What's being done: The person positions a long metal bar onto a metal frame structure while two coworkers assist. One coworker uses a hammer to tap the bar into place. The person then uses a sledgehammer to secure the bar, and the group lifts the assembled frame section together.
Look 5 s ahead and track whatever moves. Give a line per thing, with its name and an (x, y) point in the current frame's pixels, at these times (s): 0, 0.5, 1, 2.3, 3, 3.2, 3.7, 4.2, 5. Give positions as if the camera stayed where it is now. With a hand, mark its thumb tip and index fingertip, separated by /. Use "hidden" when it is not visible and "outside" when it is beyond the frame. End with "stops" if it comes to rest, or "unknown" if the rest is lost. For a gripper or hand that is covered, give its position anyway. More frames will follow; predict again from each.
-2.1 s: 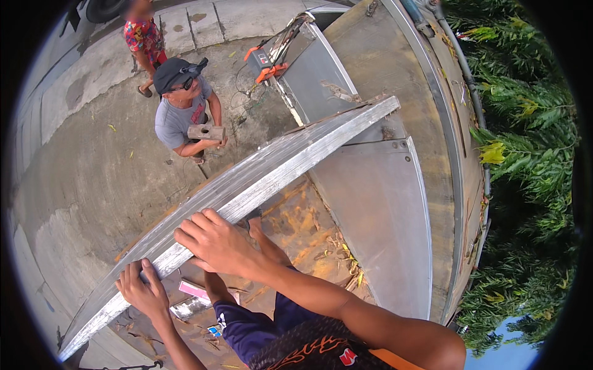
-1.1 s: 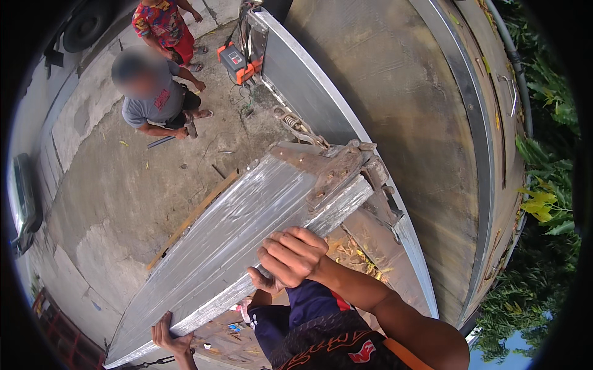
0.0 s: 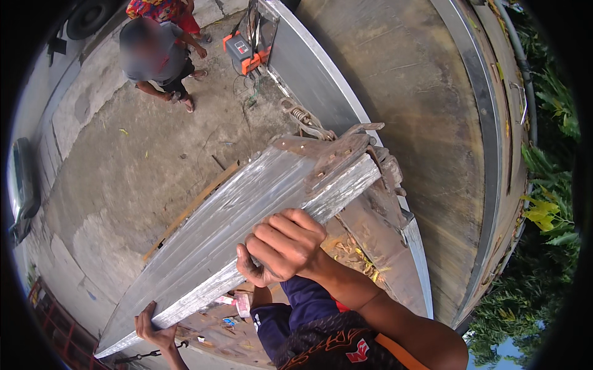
long silver metal gate panel: (227, 236) (214, 237) (206, 266) (204, 273) (193, 284) (185, 278) (191, 272) (187, 270) (171, 272)
left hand: (175, 311)/(151, 303) (172, 305)/(150, 299) (185, 297)/(160, 291) (194, 288)/(168, 291) (207, 304)/(182, 283) (204, 300)/(185, 279) (207, 299)/(188, 282) (209, 299)/(189, 282) (215, 297)/(195, 281)
right hand: (244, 242)/(260, 244) (214, 266)/(245, 237) (210, 266)/(237, 244) (220, 257)/(236, 235) (234, 254)/(254, 226) (237, 253)/(254, 221) (242, 249)/(263, 215) (246, 245)/(266, 213) (249, 245)/(269, 213)

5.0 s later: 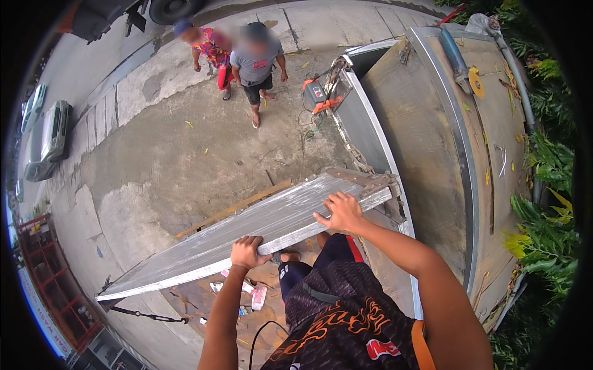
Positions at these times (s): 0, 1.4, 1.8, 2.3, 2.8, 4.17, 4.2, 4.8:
long silver metal gate panel: (250, 227) (250, 230) (253, 224) (262, 224) (288, 219) (278, 223) (277, 220) (253, 236)
left hand: (271, 255)/(260, 240) (273, 254)/(262, 240) (271, 257)/(260, 241) (271, 259)/(260, 243) (263, 251)/(250, 239) (255, 206)/(227, 209) (253, 205)/(226, 207) (267, 203)/(237, 204)
right hand: (315, 216)/(327, 205) (318, 213)/(331, 206) (311, 206)/(325, 199) (308, 222)/(318, 209) (317, 215)/(326, 213) (300, 180)/(306, 177) (298, 178)/(304, 175) (304, 164)/(309, 160)

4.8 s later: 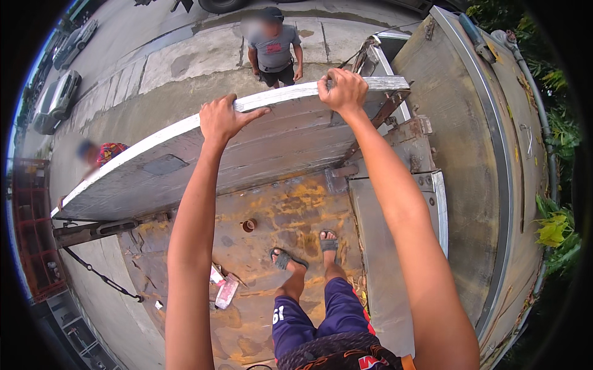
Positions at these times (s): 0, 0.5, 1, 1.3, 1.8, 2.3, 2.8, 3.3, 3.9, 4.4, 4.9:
long silver metal gate panel: (236, 159) (229, 133) (251, 119) (254, 114) (244, 105) (243, 104) (237, 99) (212, 117) (217, 121) (230, 123) (230, 123)
left hand: (267, 114)/(231, 114) (268, 102)/(233, 101) (257, 88)/(227, 86) (253, 77)/(224, 78) (254, 65)/(226, 69) (252, 56)/(225, 55) (244, 128)/(238, 127) (268, 260)/(266, 264) (262, 274)/(261, 280) (270, 260)/(271, 263) (305, 327)/(301, 326)
right hand: (322, 79)/(328, 80) (319, 69)/(325, 70) (307, 55)/(315, 59) (301, 49)/(310, 52) (294, 39)/(305, 42) (288, 35)/(299, 37) (284, 26)/(293, 30) (286, 24)/(295, 26) (285, 28)/(293, 26) (293, 142)/(300, 136) (358, 245)/(364, 245)

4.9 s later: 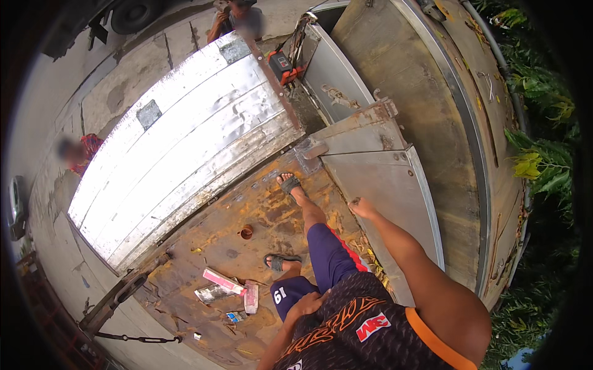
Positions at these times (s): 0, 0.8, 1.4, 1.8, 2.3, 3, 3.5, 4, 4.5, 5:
sledgehammer with dark handle: (224, 16) (224, 16) (224, 16) (224, 16) (226, 36) (222, 64) (239, 218) (270, 294) (267, 301) (279, 294)
left hand: (329, 295)/(325, 297) (309, 246)/(315, 252) (292, 233)/(300, 240) (294, 232)/(303, 238) (300, 238)/(311, 243) (296, 249)/(306, 250) (266, 237)/(245, 227) (274, 307)/(270, 312) (278, 309)/(278, 316) (291, 302)/(293, 308)
right hand: (347, 204)/(353, 203) (266, 65)/(279, 57) (244, 37)/(262, 26) (235, 34)/(256, 24) (223, 47)/(241, 36) (237, 87)/(242, 70) (283, 243)/(278, 216) (318, 208)/(315, 171) (370, 130)/(360, 101) unknown

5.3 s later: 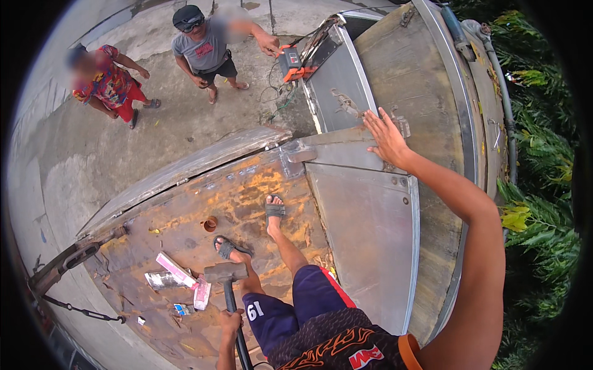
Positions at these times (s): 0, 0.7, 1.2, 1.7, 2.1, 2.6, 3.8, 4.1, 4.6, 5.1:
sledgehammer with dark handle: (231, 301) (233, 295) (231, 241) (347, 211) (399, 172) (314, 234) (220, 312) (171, 357) (389, 241) (168, 341)
left hand: (241, 310)/(241, 316) (244, 304)/(244, 311) (254, 240)/(253, 249) (331, 180)/(332, 191) (373, 167)/(375, 184) (300, 204)/(301, 217) (185, 280)/(205, 281) (150, 348)/(163, 347) (289, 221)/(307, 224) (143, 320)/(155, 324)
right hand: (368, 149)/(364, 120) (349, 144)/(344, 116) (244, 300)/(250, 291) (350, 277)/(358, 270) (407, 249)/(403, 241) (315, 284)/(319, 276) (260, 328)/(272, 326) (204, 367)/(204, 363) (378, 270)/(363, 252) (196, 359)/(200, 356)

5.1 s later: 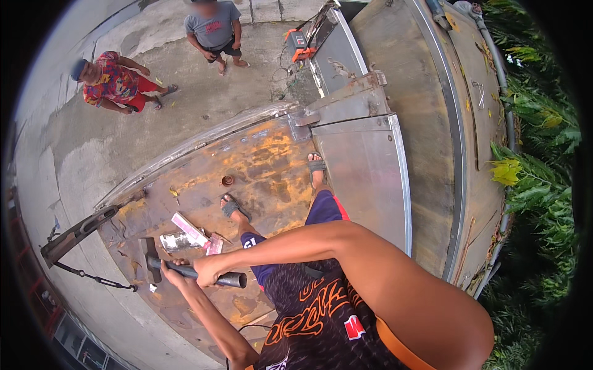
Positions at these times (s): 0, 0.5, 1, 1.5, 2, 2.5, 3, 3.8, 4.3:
sledgehammer with dark handle: (181, 269) (185, 327) (236, 229) outside outside hidden hidden hidden hidden
left hand: (158, 259)/(169, 263) (159, 339)/(169, 328) (215, 214)/(226, 217) (184, 341)/(192, 340) outside unknown
right hand: (204, 287)/(209, 284) (220, 315)/(222, 313) (274, 251)/(270, 247) (205, 365)/(205, 364) outside/(216, 368) (138, 359)/(90, 329) (390, 127)/(393, 125) (377, 90)/(377, 88) (357, 67)/(359, 62)

